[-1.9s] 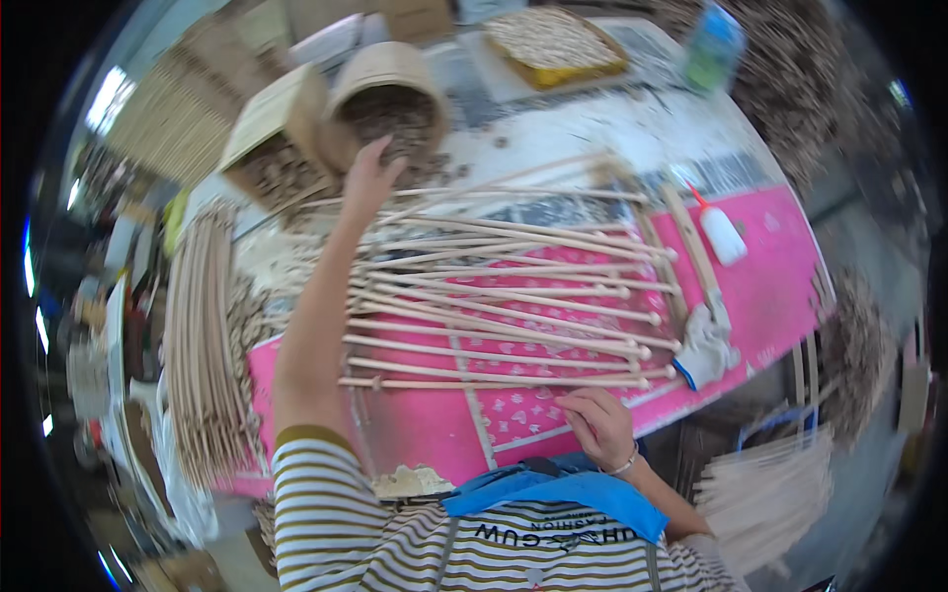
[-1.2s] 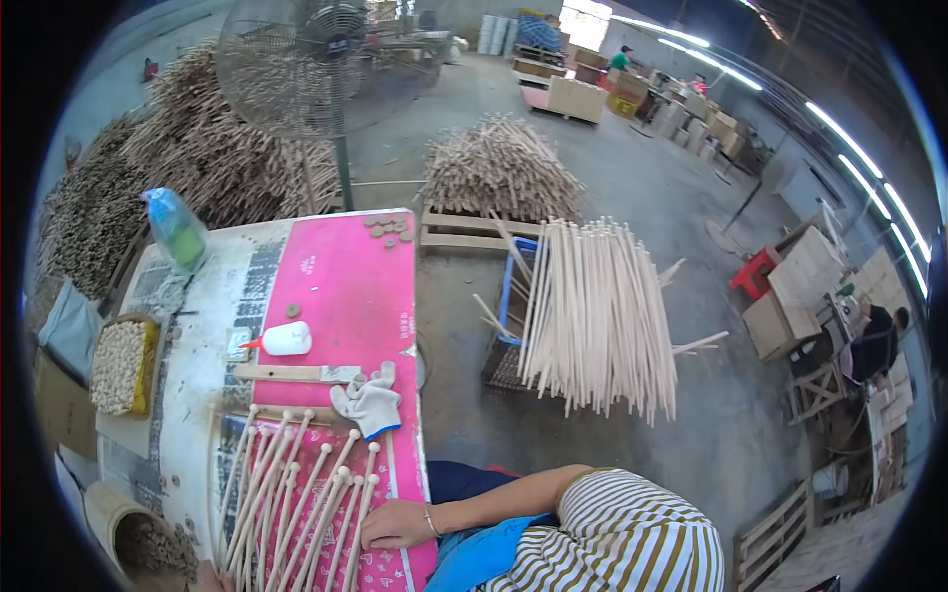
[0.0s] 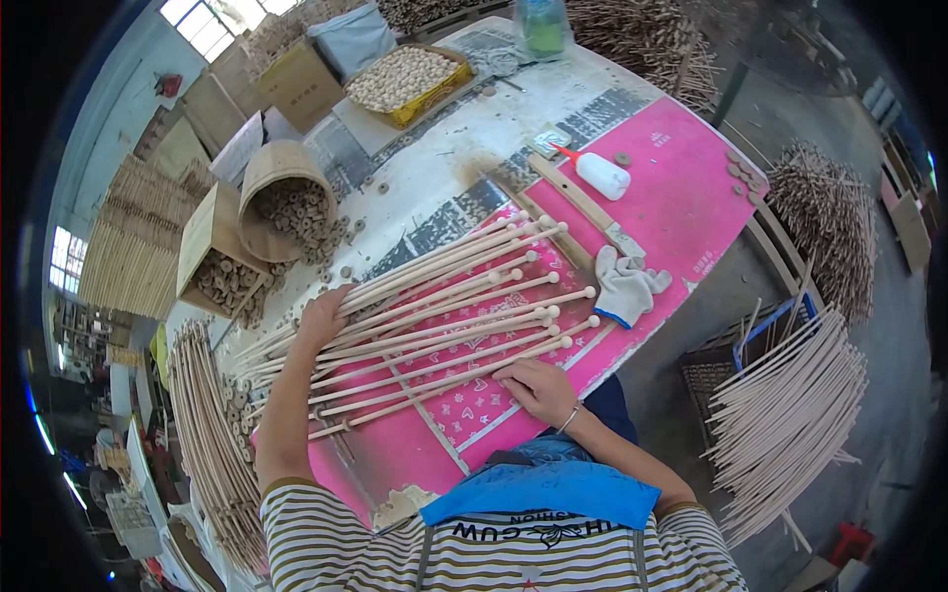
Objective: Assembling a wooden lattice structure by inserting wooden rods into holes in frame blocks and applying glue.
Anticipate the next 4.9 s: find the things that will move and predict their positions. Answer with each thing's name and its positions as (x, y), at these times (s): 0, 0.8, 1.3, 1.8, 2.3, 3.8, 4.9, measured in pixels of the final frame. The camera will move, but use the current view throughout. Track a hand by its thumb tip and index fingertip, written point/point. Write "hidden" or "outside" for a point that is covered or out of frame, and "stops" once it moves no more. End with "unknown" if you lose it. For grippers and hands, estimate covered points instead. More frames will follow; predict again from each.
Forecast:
white work glove with blue cuff: (627, 287) (627, 287) (627, 287) (627, 287) (627, 287) (625, 286) (673, 266)
small bunch of wooden rods: (382, 286) (356, 242) stops
left hand: (344, 318)/(352, 284) (340, 278)/(333, 234) (361, 347)/(347, 307) (359, 332)/(358, 306) (376, 336)/(373, 313) (400, 429)/(395, 367) (422, 465)/(433, 429)
right hand: (506, 383)/(499, 376) (520, 387)/(512, 379) (510, 380)/(503, 371) (503, 348)/(493, 313) (514, 304)/(507, 283) (643, 294)/(640, 281) (654, 312)/(651, 305)

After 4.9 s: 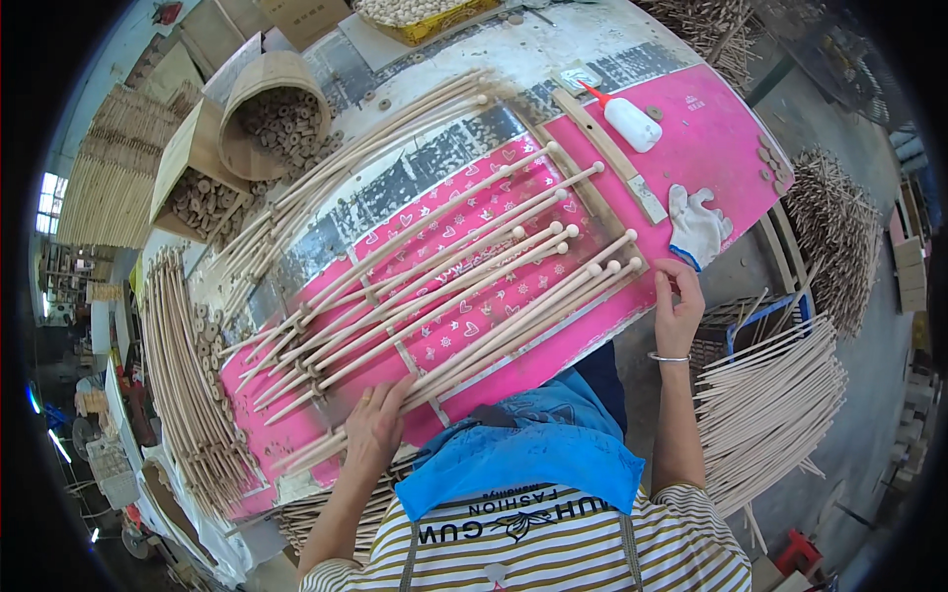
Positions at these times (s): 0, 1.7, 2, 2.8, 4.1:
ball-tipped wooden rod: (393, 244) (393, 244) (393, 244) (393, 244) (385, 197)
left hand: (395, 415)/(409, 376) (408, 372)/(397, 345) (390, 310)/(375, 277) (386, 290)/(390, 267) (348, 240)/(346, 201)
right hand: (660, 274)/(658, 265) (515, 349)/(504, 343) (507, 328)/(495, 320) (494, 258)/(481, 246) (439, 245)/(414, 228)

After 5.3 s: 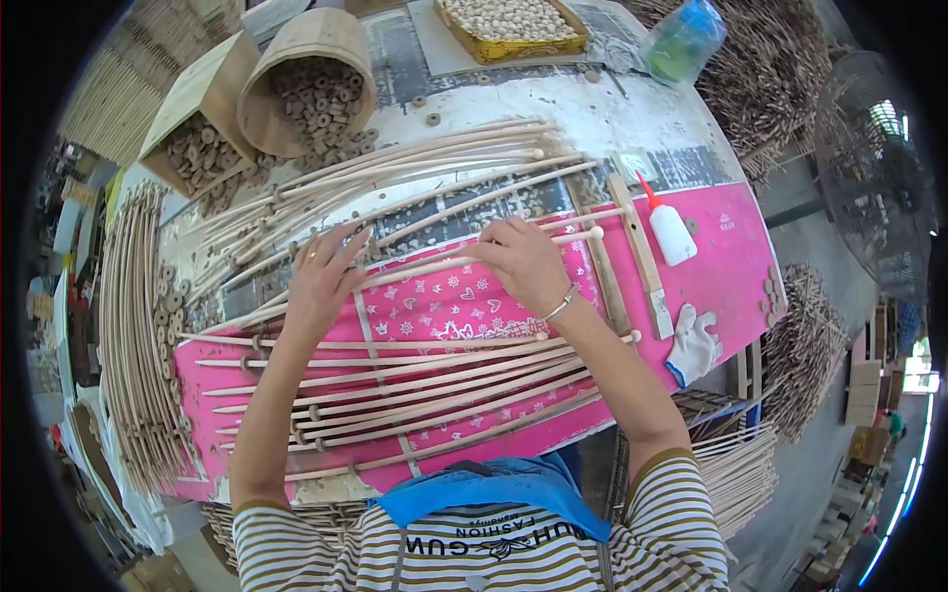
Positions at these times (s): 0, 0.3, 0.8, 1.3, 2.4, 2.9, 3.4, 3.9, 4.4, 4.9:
ball-tipped wooden rod: (407, 229) (407, 229) (407, 229) (422, 213) (426, 231) (423, 234) (412, 227) stops
ball-tipped wooden rod: (422, 263) (435, 256) (430, 258) (425, 259) (425, 255) (428, 255) (433, 245) (419, 256) stops
ball-tipped wooden rod: (403, 277) (426, 281) (421, 269) (414, 272) (424, 268) (429, 266) (438, 260) (423, 269) stops
ball-tipped wooden rod: (370, 345) (370, 345) (370, 345) (370, 345) (370, 345) (370, 345) (370, 345) (363, 348) (365, 354) (399, 312)
ball-tipped wooden rod: hidden hidden hidden hidden hidden hidden hidden (385, 357) (393, 359) (425, 315)
left hand: (363, 271)/(366, 233) (338, 300)/(343, 267) (340, 274)/(340, 234) (395, 229)/(410, 198) (408, 240)/(432, 233) (434, 244)/(444, 232) (437, 251)/(444, 221) (315, 370)/(319, 342) (317, 377)/(318, 365) (364, 337)/(366, 323)
right hand: (489, 265)/(474, 253) (538, 263)/(526, 251) (531, 252)/(525, 234) (513, 238)/(505, 234) (561, 243)/(561, 235) (566, 242)/(564, 235) (601, 259)/(599, 244) (548, 359)/(539, 329) (562, 358)/(558, 344) (565, 362)/(559, 351)

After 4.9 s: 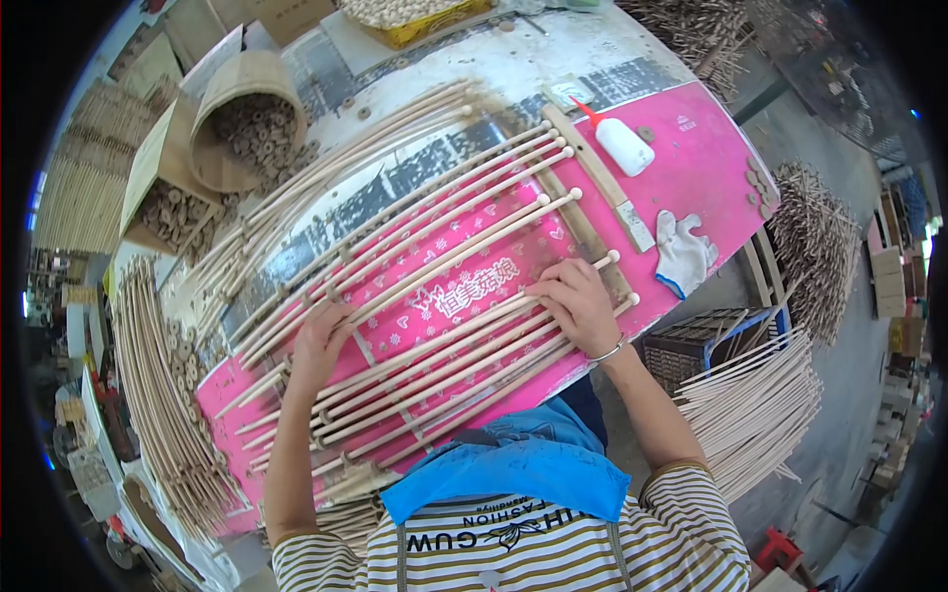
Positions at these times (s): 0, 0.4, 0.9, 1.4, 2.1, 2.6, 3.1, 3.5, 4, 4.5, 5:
ball-tipped wooden rod: (378, 297) (394, 281) (406, 257) (397, 266) (397, 266) (397, 266) (397, 266) (397, 266) hidden hidden hidden
ball-tipped wooden rod: (403, 293) (422, 278) (427, 280) (425, 288) (399, 313) (403, 274) (403, 274) (403, 274) hidden hidden hidden
ball-tipped wooden rod: (437, 343) (436, 339) (427, 324) (409, 325) (395, 333) (406, 306) (411, 282) (409, 282) hidden hidden hidden
ball-tipped wooden rod: hidden hidden hidden hidden (405, 358) (405, 358) (405, 358) (403, 348) (424, 269) (423, 285) (423, 285)
ball-tipped wooden rod: hidden hidden hidden hidden hidden (432, 359) (432, 359) (430, 357) (443, 313) (430, 296) (430, 296)
pair of ball-tipped wooden rods: hidden hidden hidden hidden (421, 387) (421, 387) (421, 387) (421, 387) (421, 387) (429, 378) (434, 354)
left hand: (350, 329)/(349, 316) (367, 303)/(371, 286) (399, 297)/(398, 263) (360, 361)/(358, 333) (321, 384)/(329, 360) (356, 344)/(360, 325) (377, 321)/(374, 297) (384, 366)/(394, 347) (432, 291)/(441, 269) (429, 384)/(434, 354) (427, 378)/(440, 354)
right hand: (545, 300)/(535, 290) (540, 300)/(531, 289) (541, 271)/(535, 262) (552, 248)/(549, 242) (546, 249)/(542, 247) (568, 210)/(567, 202) (601, 253)/(596, 241) (584, 278)/(582, 268) (577, 238)/(575, 234) (607, 275)/(608, 261) (591, 323)/(591, 313)

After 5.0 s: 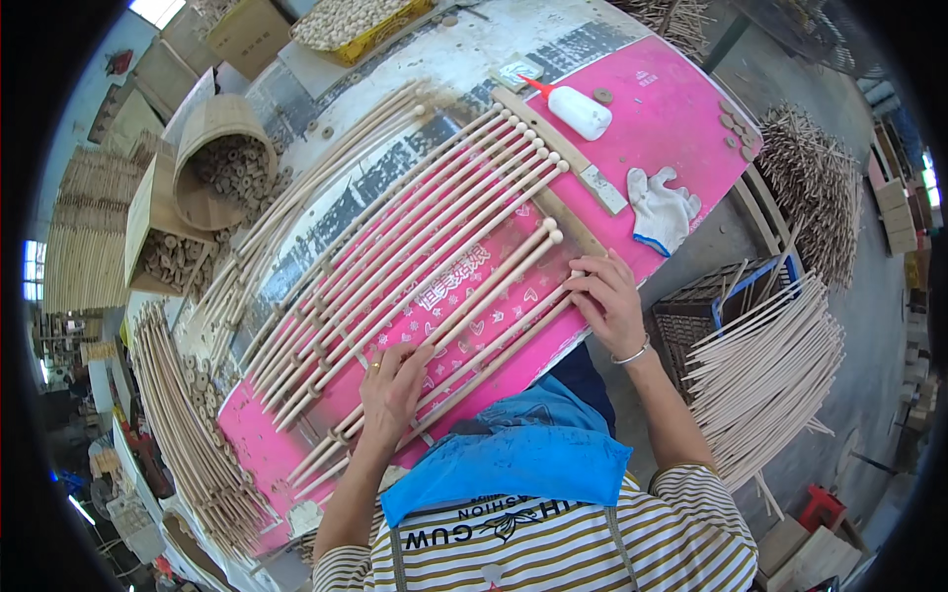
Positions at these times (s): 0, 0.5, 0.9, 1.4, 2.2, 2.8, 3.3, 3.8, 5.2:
pair of ball-tipped wooden rods: (430, 349) (424, 300) (421, 303) (421, 303) hidden hidden hidden hidden hidden
ball-tipped wooden rod: (447, 385) (450, 380) (444, 370) (445, 316) (437, 304) (437, 304) (437, 304) (437, 304) hidden
darker ball-tipped wooden rod: (467, 389) (467, 389) (467, 389) (476, 372) (451, 324) (446, 321) (459, 317) (465, 305) (449, 334)
left hand: (421, 372)/(428, 347) (446, 322)/(446, 287) (435, 393)/(441, 364) (454, 320)/(462, 288) (436, 355)/(449, 323) (431, 332)/(440, 307) (483, 331)/(499, 297) (489, 316)/(510, 283) (536, 363)/(561, 351)
right hand: (575, 295)/(572, 285) (582, 291)/(580, 273) (598, 281)/(597, 256) (594, 277)/(595, 258) (590, 263)/(589, 254) (576, 275)/(573, 267) (578, 281)/(575, 271) (589, 281)/(587, 270) (559, 281)/(556, 270)

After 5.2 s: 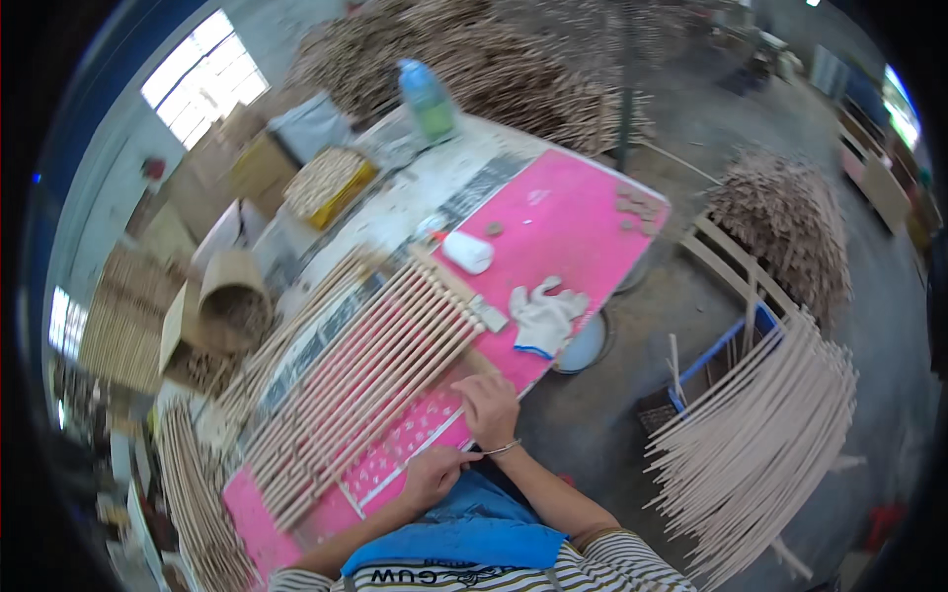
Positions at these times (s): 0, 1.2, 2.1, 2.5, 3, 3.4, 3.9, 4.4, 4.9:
white glue bottle with red nozzle: (467, 252) (489, 240) (429, 266) (424, 269) (423, 271) (425, 275) (431, 279) (436, 283) (444, 290)
left hand: (457, 466)/(476, 454) (381, 336)/(362, 314) unknown
right hand: (461, 395)/(454, 387) (486, 254)/(501, 224) (432, 273)/(437, 246) (425, 277)/(430, 249) (425, 275)/(427, 250) (427, 279)/(431, 254) (433, 281)/(437, 258) (437, 287)/(442, 264) (445, 293)/(453, 269)

